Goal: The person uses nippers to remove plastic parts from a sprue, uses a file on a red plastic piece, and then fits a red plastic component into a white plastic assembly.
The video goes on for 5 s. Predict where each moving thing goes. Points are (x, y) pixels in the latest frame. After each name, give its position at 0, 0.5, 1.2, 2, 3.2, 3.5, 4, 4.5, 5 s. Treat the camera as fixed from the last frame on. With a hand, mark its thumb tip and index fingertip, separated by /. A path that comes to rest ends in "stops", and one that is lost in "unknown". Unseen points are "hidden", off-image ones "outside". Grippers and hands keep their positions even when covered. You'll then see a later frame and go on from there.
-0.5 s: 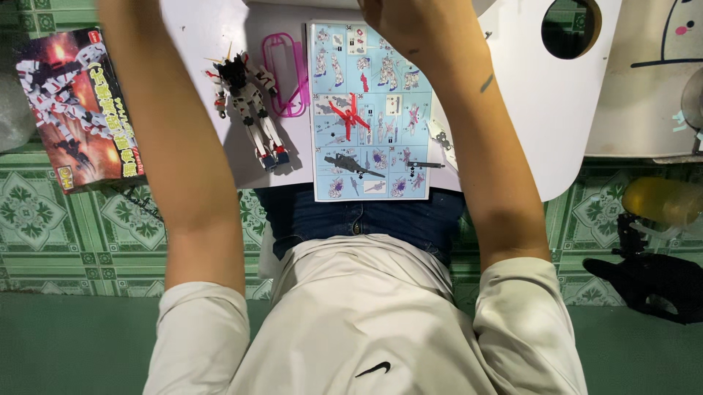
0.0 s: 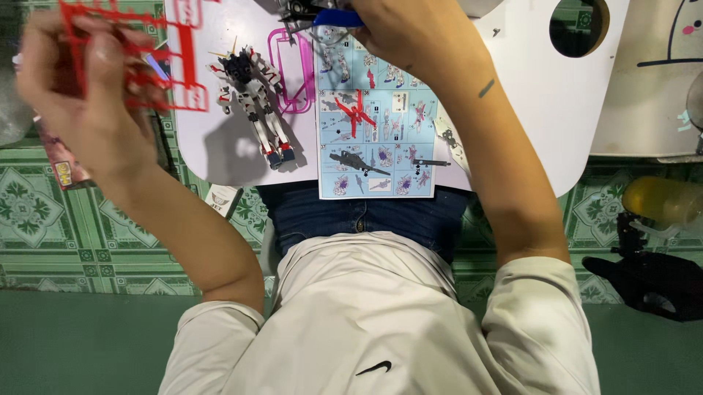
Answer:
blue-handled nippers: hidden hidden (576, 143) (585, 151) (578, 147) (575, 149) (563, 147) (551, 156) (524, 150)
red plastic sprue: (134, 53) (247, 93) (428, 167) (443, 182) (441, 194) (439, 200) (433, 206) (413, 173) (411, 169)
left hand: (106, 31)/(99, 35) (224, 117)/(224, 107) (393, 184)/(390, 175) (412, 205)/(414, 190) (420, 213)/(431, 194) (419, 222)/(435, 197) (407, 244)/(427, 171) (411, 248)/(381, 146) (424, 240)/(354, 152)

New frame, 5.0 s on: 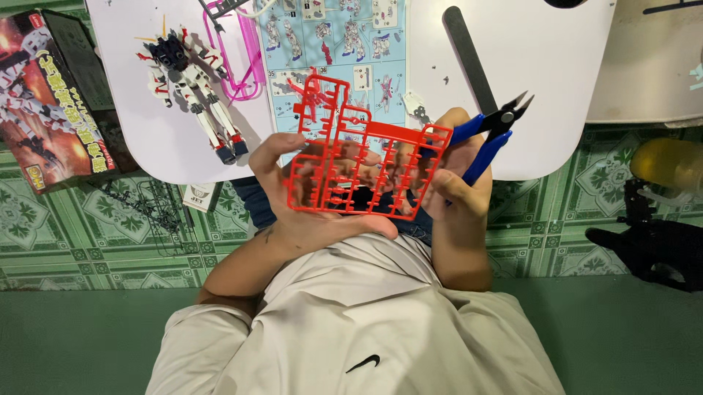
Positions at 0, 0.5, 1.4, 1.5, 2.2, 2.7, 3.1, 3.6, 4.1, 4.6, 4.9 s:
blue-handled nippers: (493, 125) (498, 129) (523, 131) (525, 133) (533, 143) (564, 173) (370, 204) (369, 201) (377, 193) (431, 192) (407, 172)
red plastic sprue: (365, 156) (378, 163) (404, 173) (405, 174) (407, 181) (363, 159) (359, 169) (361, 171) (362, 167) (338, 157) (336, 159)
left hand: (386, 235)/(294, 141) (387, 244)/(328, 158) (378, 238)/(351, 158) (377, 238)/(352, 158) (379, 245)/(355, 175) (335, 156)/(339, 142) (335, 174)/(329, 164) (337, 182)/(333, 171) (353, 172)/(346, 165) (342, 152)/(327, 129) (348, 154)/(338, 134)
right hand: (436, 174)/(437, 144) (445, 182)/(439, 146) (465, 188)/(462, 148) (465, 191)/(464, 151) (468, 189)/(477, 154) (559, 192)/(502, 160) (373, 225)/(350, 210) (378, 224)/(359, 222) (383, 209)/(376, 227) (421, 212)/(397, 192) (407, 197)/(403, 151)

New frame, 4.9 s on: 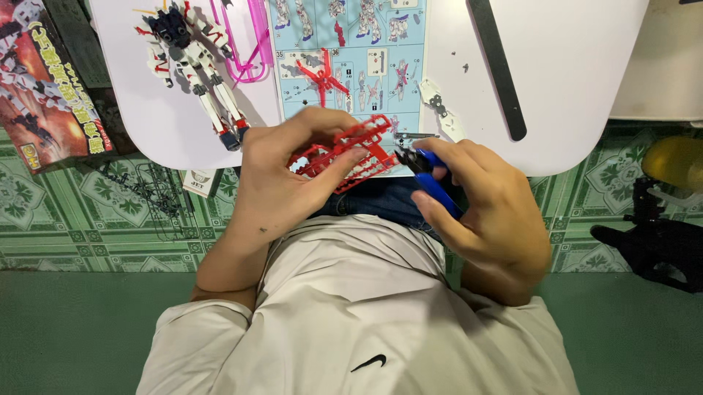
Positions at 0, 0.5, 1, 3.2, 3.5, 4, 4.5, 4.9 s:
blue-handled nippers: (423, 169) (383, 170) (381, 171) (587, 117) (593, 132) (492, 190) (456, 212) (457, 217)
small red plastic piece: hidden hidden hidden (410, 115) (407, 115) (435, 187) (445, 233) (446, 241)
left hand: (362, 148)/(353, 126) (356, 137)/(345, 120) (353, 141)/(349, 128) (361, 80)/(361, 55) (401, 117)/(399, 111) (431, 189)/(434, 184) (422, 235)/(435, 218) (428, 244)/(437, 225)
right hand: (422, 196)/(419, 146) (408, 192)/(366, 217) (404, 186)/(370, 223) (571, 135)/(577, 92) (573, 149)/(576, 108) (473, 202)/(485, 145) (444, 234)/(449, 168) (442, 233)/(451, 175)

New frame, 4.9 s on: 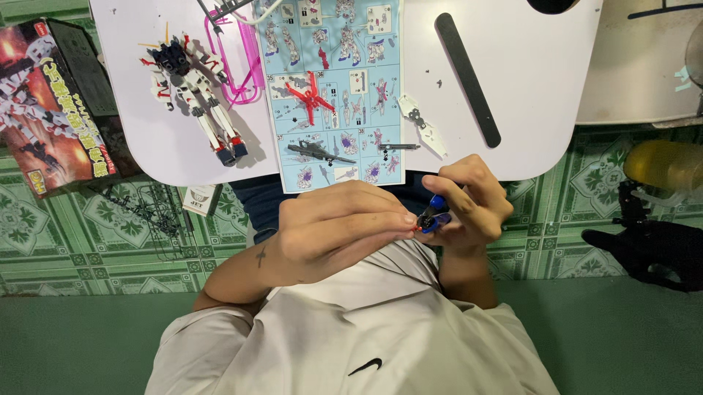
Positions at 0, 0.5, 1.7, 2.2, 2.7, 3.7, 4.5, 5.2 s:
blue-handled nippers: (434, 215) (431, 220) (475, 133) (459, 127) (416, 189) (413, 214) (418, 215) (469, 115)
small red plastic piece: (416, 229) (413, 233) (394, 188) (381, 158) (369, 174) (385, 220) (389, 220) hidden
left hand: (403, 236)/(409, 217) (400, 244)/(405, 229) (392, 195)/(397, 183) (378, 159)/(375, 154) (378, 188)/(369, 169) (385, 220)/(383, 224) (391, 222)/(389, 224) (355, 121)/(362, 117)
right hand: (421, 230)/(428, 177) (432, 234)/(423, 186) (479, 150)/(438, 145) (470, 148)/(417, 148) (394, 212)/(400, 159) (388, 235)/(401, 185) (401, 187)/(403, 194) (484, 123)/(441, 132)

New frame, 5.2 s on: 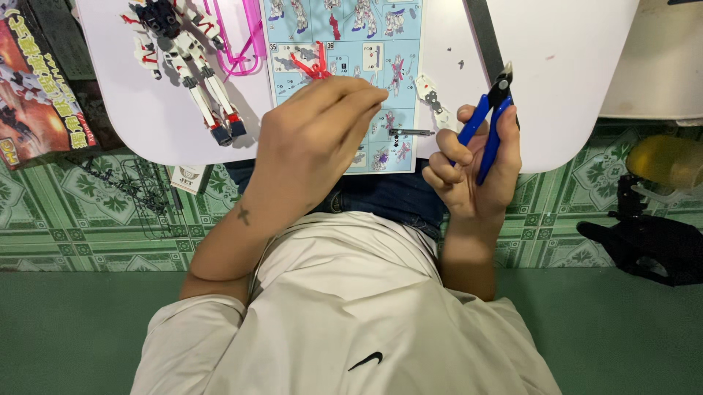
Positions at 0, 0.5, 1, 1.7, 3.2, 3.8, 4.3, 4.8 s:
blue-handled nippers: (495, 101) (545, 140) (530, 153) (441, 183) stops
thin dark gray plastic rod piece: (411, 132) (411, 132) (415, 137) (412, 195) (416, 180) (430, 183) (426, 180) (432, 182)
left hand: (373, 102)/(382, 98) (361, 107)/(387, 90) (397, 136)/(398, 137) (388, 194)/(398, 192) (404, 185)/(404, 171) (413, 195)/(417, 177) (413, 196)/(416, 178) (413, 200)/(415, 186)
right hand: (510, 111)/(464, 118) (541, 167)/(492, 138) (509, 178)/(504, 130) (413, 202)/(428, 148) (411, 188)/(443, 147) (417, 173)/(448, 143) (414, 158)/(436, 147) (409, 164)/(430, 154)

